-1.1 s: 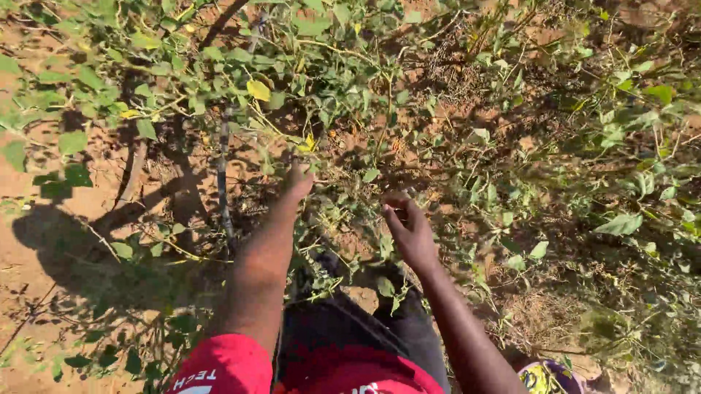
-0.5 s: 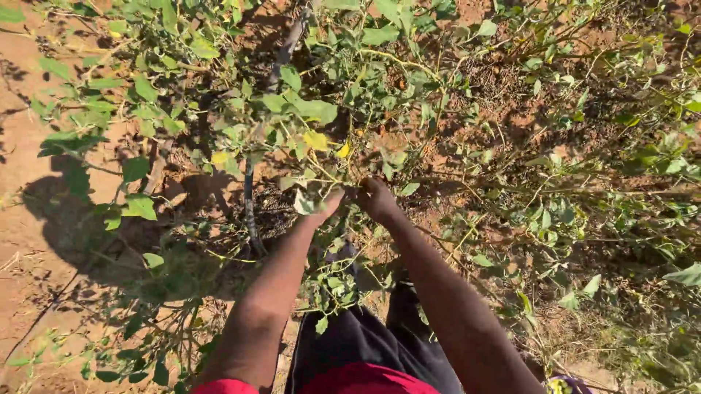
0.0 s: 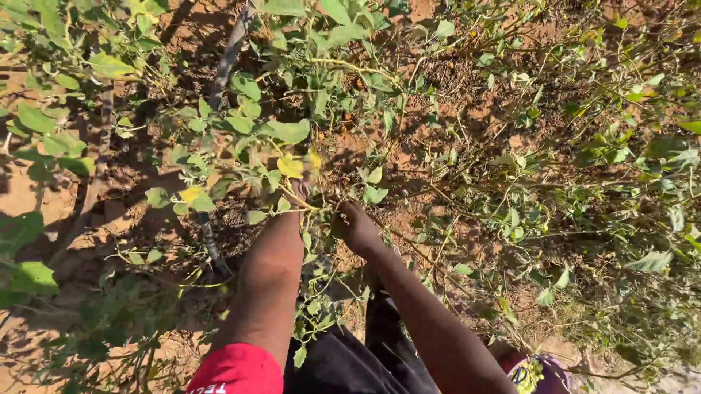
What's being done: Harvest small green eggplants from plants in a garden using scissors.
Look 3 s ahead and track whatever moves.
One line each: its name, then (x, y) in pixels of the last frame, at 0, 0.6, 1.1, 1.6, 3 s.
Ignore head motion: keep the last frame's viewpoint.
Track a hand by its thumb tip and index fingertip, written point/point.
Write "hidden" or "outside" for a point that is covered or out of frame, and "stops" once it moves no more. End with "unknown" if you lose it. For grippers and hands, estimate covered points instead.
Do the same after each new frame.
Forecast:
leafy eggplant branch: (314, 205) (317, 202) (328, 203) (347, 201) outside
left hand: (306, 170)/(317, 165) (291, 204)/(301, 196) (297, 197)/(291, 186) (330, 213)/(318, 207) outside/(343, 307)
right hand: (333, 218)/(337, 210) (338, 217)/(339, 205) (355, 214)/(356, 203) (357, 216)/(364, 211) outside

